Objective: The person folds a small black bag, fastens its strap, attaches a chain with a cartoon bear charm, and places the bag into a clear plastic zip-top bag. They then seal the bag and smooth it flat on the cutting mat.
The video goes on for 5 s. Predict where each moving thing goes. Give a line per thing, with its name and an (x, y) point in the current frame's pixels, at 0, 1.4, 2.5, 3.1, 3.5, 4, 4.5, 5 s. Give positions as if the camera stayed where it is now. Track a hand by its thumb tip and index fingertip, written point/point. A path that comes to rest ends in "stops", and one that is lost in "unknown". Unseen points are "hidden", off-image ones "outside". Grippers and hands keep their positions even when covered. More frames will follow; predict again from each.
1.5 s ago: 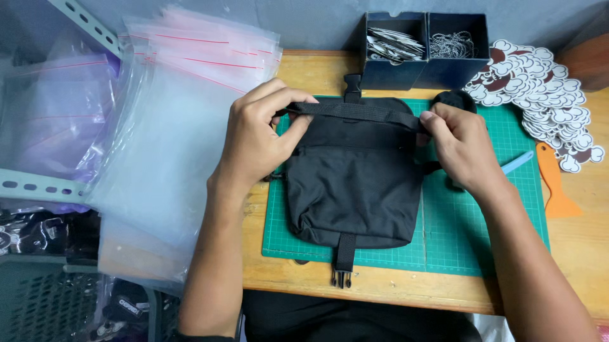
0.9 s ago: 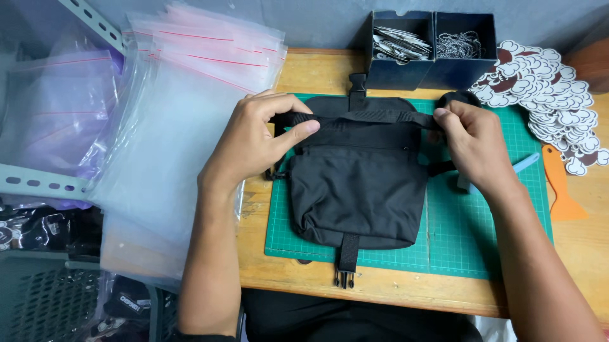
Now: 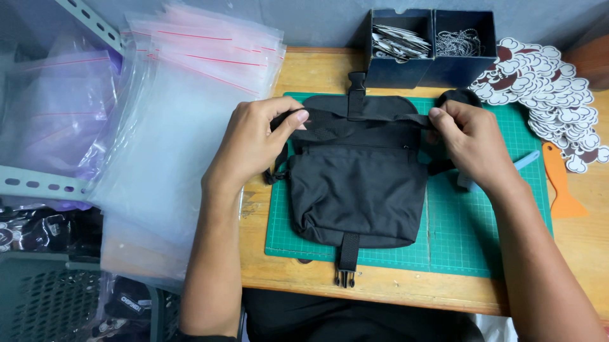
small black buckle bag with strap: (357, 176) (349, 173) (350, 172) (349, 172) (349, 172) (349, 172) (350, 171) (340, 160)
left hand: (305, 112)/(301, 128) (262, 97)/(287, 97) (290, 108)/(279, 102) (274, 106)/(285, 93) (281, 118)/(293, 108) (279, 113)/(275, 105) (270, 102)/(280, 106) (239, 82)/(245, 78)
right hand: (434, 110)/(445, 138) (349, 117)/(357, 125) (408, 68)/(404, 92) (414, 66)/(408, 89) (423, 63)/(417, 85) (423, 63)/(418, 84) (421, 64)/(414, 86) (370, 95)/(378, 68)

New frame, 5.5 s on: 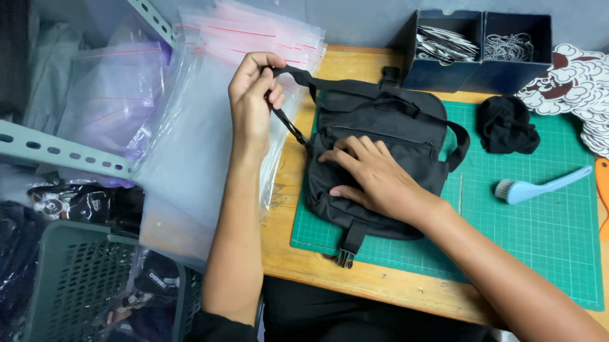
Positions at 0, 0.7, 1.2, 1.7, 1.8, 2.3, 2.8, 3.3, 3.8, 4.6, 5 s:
small black buckle bag with strap: (377, 160) (382, 164) (377, 165) (374, 163) (375, 162) (375, 163) (365, 178) (365, 178) (370, 184) (383, 190) (388, 190)
left hand: (270, 73)/(281, 69) (251, 73)/(264, 56) (260, 83)/(272, 66) (274, 93)/(272, 94) (275, 96)/(272, 95) (273, 79)/(280, 70) (249, 66)/(259, 84) (247, 64)/(249, 85) (283, 60)/(310, 108) (373, 145)/(373, 123) (363, 148)/(371, 122)
right hand: (329, 192)/(322, 161) (339, 203)/(325, 173) (376, 126)/(381, 113) (410, 113)/(407, 98) (417, 109)/(408, 97) (420, 107)/(416, 94) (381, 142)/(368, 149) (385, 143)/(369, 151) (399, 162)/(364, 149) (393, 130)/(396, 100) (401, 133)/(395, 123)

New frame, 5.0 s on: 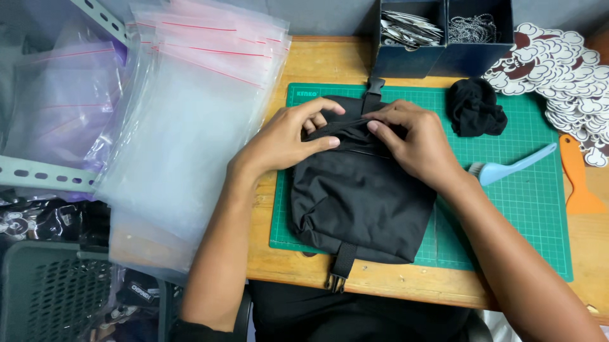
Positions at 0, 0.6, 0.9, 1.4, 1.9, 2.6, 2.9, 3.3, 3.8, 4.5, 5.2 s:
small black buckle bag with strap: (362, 182) (363, 180) (362, 179) (363, 179) (364, 180) (368, 181) (368, 181) (368, 178) (371, 179) (375, 178) (370, 179)
left hand: (334, 141)/(340, 114) (334, 131)/(331, 128) (336, 152)/(333, 130) (337, 142)/(331, 130) (332, 136)/(335, 131) (332, 144)/(330, 132) (330, 139)/(333, 131) (307, 147)/(291, 156) (339, 157)/(330, 155) (345, 151)/(345, 147) (350, 141)/(349, 139)
right hand: (371, 123)/(364, 114) (363, 160)/(371, 129) (372, 141)/(371, 125) (365, 139)/(364, 126) (364, 137)/(360, 131) (353, 136)/(355, 132) (355, 133)/(354, 129) (356, 130)/(356, 126) (357, 132)/(356, 117) (387, 139)/(386, 131) (398, 150)/(385, 157)

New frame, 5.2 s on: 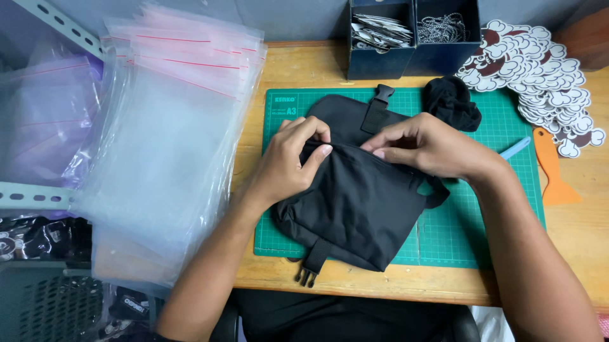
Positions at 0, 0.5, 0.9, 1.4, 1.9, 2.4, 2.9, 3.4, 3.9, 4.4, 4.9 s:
small black buckle bag with strap: (350, 183) (348, 176) (349, 166) (351, 164) (350, 166) (343, 162) (338, 161) (337, 159) (334, 159) (337, 162) (338, 162)
left hand: (328, 147)/(327, 144) (320, 139)/(317, 138) (318, 135)/(314, 133) (331, 149)/(329, 147) (329, 146)/(319, 152) (321, 130)/(316, 133) (349, 158)/(348, 147) (347, 179)/(365, 139) (337, 137)/(341, 131) (337, 140)/(336, 131) (356, 177)/(351, 149)
right hand: (375, 153)/(363, 160) (377, 172)/(370, 165) (374, 137)/(372, 134) (361, 144)/(364, 138) (359, 138)/(367, 144) (356, 131)/(359, 133) (391, 96)/(395, 73) (380, 103)/(387, 84) (357, 141)/(354, 128) (358, 141)/(350, 105) (380, 109)/(390, 70)

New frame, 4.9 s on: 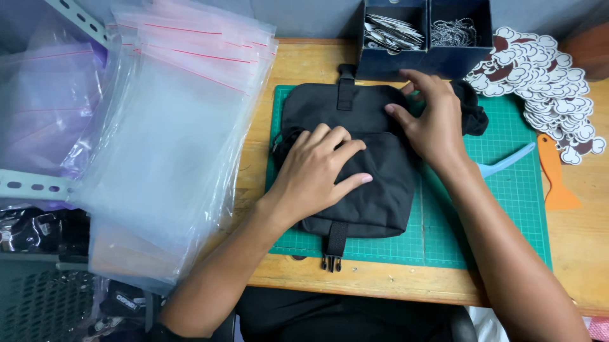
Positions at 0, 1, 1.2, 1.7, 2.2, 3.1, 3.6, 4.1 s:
small black buckle bag with strap: (346, 161) (353, 152) (357, 147) stops
left hand: (365, 177)/(361, 149) (324, 150)/(345, 129) (335, 144)/(359, 134) (335, 137)/(346, 123) (332, 129)/(341, 120) (341, 136)/(350, 127) stops
right hand: (389, 110)/(400, 72) (390, 164)/(365, 148) (354, 234)/(321, 214) (349, 169)/(352, 173) (354, 157)/(358, 176) (354, 147)/(352, 170) (358, 140)/(344, 170) (349, 153)/(361, 178)

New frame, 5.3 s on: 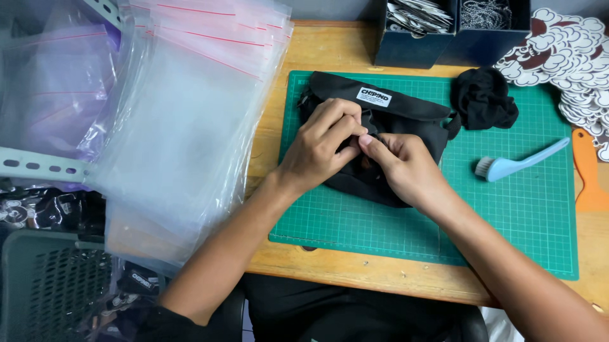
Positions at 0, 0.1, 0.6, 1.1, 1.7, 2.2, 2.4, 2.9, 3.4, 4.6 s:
small black buckle bag with strap: (375, 139) (375, 139) (373, 140) (376, 142) (375, 138) (369, 137) (372, 139) (372, 149) (367, 168) (374, 149)
left hand: (364, 128)/(359, 136) (362, 127)/(367, 125) (369, 165)/(383, 103) (377, 178)/(392, 112) (383, 171)/(375, 129) (373, 149)/(362, 152) (374, 161)/(365, 160) (367, 203)/(356, 204) (372, 257)/(364, 255) (349, 158)/(344, 105)
right hand: (367, 140)/(375, 171) (367, 136)/(375, 169) (361, 148)/(373, 171) (359, 160)/(391, 176) (373, 135)/(373, 151) (391, 132)/(403, 151) (386, 157)/(356, 132) (385, 160)/(353, 135) (404, 178)/(348, 158) (389, 171)/(384, 102)

